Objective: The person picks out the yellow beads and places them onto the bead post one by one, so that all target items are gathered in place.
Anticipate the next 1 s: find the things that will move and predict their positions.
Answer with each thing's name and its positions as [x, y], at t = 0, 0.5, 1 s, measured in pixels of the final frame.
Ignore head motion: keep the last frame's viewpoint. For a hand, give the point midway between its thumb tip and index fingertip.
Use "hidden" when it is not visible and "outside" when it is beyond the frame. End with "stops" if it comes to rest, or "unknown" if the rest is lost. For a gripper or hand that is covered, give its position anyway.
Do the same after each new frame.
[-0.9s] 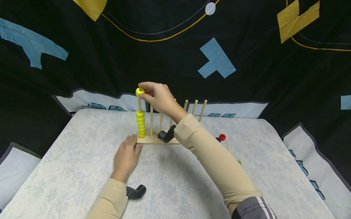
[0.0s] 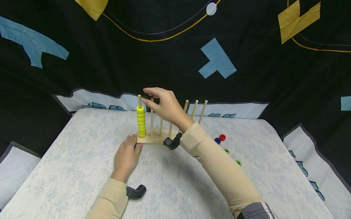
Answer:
right hand: [140, 97] [149, 111] unknown

